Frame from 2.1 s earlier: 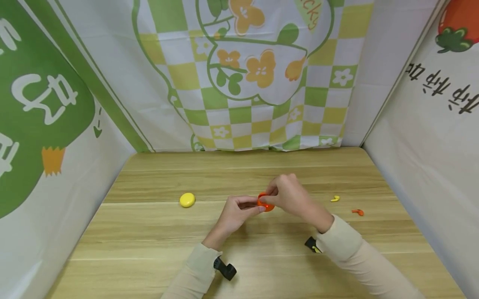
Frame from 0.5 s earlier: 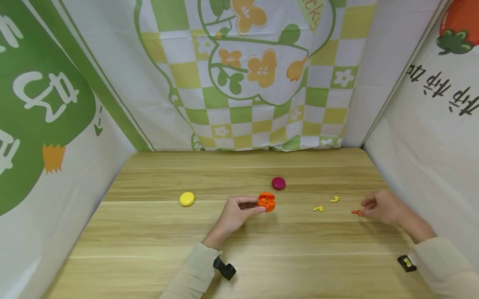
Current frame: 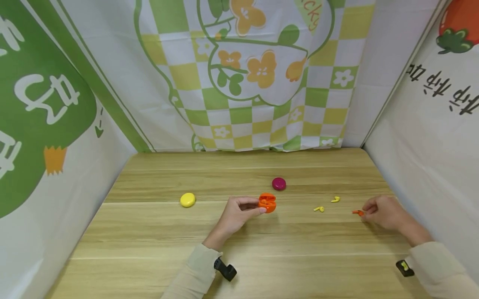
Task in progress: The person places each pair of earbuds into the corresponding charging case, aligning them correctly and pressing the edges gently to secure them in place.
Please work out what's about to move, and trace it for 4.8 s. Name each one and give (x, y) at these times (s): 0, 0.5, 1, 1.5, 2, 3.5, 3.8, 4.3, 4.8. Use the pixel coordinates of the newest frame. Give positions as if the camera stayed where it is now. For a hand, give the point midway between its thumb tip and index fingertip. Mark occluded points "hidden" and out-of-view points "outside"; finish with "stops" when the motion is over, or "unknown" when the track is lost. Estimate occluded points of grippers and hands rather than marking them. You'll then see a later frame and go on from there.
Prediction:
orange earbud: (358, 213) (358, 212) (356, 211) (354, 205) (344, 196) (275, 191) (271, 195) (269, 196) (268, 198)
right hand: (352, 213) (350, 213) (349, 214) (346, 206) (336, 197) (275, 190) (270, 194) (268, 196) (266, 199)

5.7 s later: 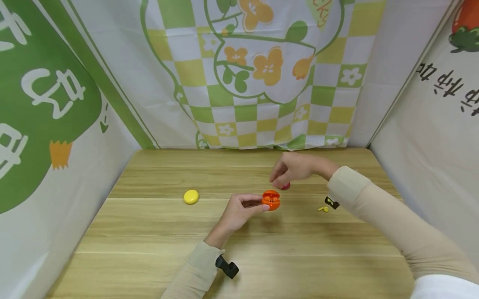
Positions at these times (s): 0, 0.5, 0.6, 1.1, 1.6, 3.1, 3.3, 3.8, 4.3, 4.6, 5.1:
orange charging case: (271, 200) (270, 200) (270, 199) (267, 196) (265, 192) (260, 189) stops
left hand: (261, 202) (261, 202) (261, 202) (258, 197) (256, 193) (249, 188) (249, 188) (227, 182) (182, 186) (175, 197) (180, 197)
right hand: (265, 184) (263, 192) (262, 192) (259, 190) (258, 189) (256, 185) (256, 185) (240, 181) (209, 187) (197, 190) (191, 193)

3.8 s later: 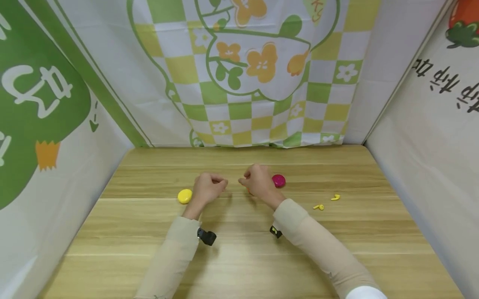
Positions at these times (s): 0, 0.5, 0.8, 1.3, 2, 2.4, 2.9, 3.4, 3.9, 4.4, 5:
yellow charging case: (185, 196) (185, 196) (185, 196) (184, 196) (188, 185) (201, 180) (224, 182) (252, 201) (266, 227) (262, 204) (264, 204)
left hand: (221, 181) (175, 185) (168, 197) (173, 197) (179, 185) (193, 183) (217, 187) (243, 204) (260, 223) (257, 203) (258, 203)
right hand: (235, 180) (203, 187) (191, 190) (184, 193) (188, 184) (201, 178) (226, 181) (250, 198) (260, 221) (261, 201) (260, 200)

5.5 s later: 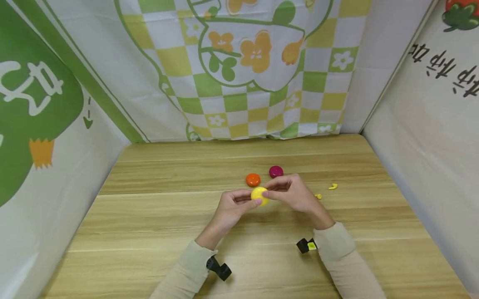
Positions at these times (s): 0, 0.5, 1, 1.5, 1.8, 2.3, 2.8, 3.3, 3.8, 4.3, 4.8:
yellow charging case: (260, 196) (263, 197) (264, 196) (264, 196) (264, 197) (264, 197) (264, 197) (264, 197) (267, 197) (272, 195) (272, 195)
yellow earbud: (319, 196) (319, 196) (319, 196) (319, 196) (318, 195) (315, 197) (314, 197) (309, 192) (305, 181) (298, 178) (281, 185)
left hand: (254, 196) (256, 197) (257, 198) (257, 198) (257, 198) (257, 198) (256, 198) (257, 198) (261, 198) (265, 197) (265, 197)
right hand: (256, 191) (259, 188) (287, 180) (310, 188) (313, 193) (311, 195) (311, 196) (305, 189) (301, 181) (294, 179) (277, 186)

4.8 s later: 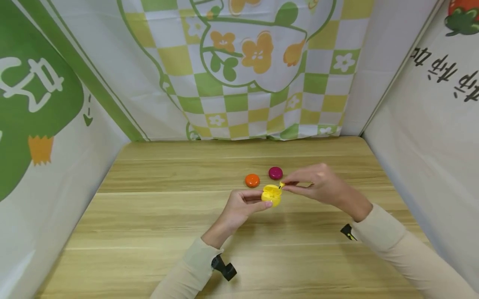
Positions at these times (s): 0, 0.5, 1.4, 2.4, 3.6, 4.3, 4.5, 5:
yellow earbud: (281, 186) (274, 191) (275, 194) hidden hidden hidden hidden hidden
right hand: (276, 187) (271, 190) (272, 192) (292, 172) (324, 188) (323, 188) (323, 189) (322, 183)

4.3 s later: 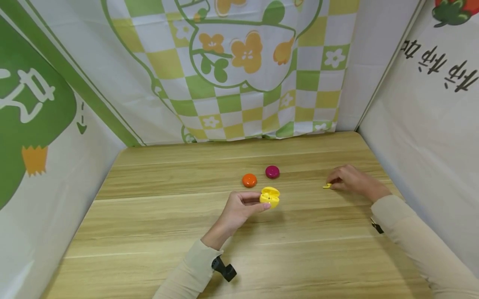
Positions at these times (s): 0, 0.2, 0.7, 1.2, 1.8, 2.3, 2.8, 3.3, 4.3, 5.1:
yellow charging case: (269, 198) (270, 197) (271, 197) (272, 195) (271, 194) (271, 195) (271, 195) (270, 193) (270, 192) (265, 188)
yellow earbud: (327, 186) (327, 186) (324, 179) (315, 172) (293, 179) (278, 192) (277, 192) (275, 191) hidden hidden
left hand: (263, 200) (263, 200) (264, 199) (264, 197) (264, 195) (264, 196) (264, 195) (263, 194) (263, 194) (259, 188)
right hand: (319, 185) (320, 185) (317, 180) (309, 173) (289, 178) (273, 192) (273, 191) (271, 189) (264, 180) (258, 184)

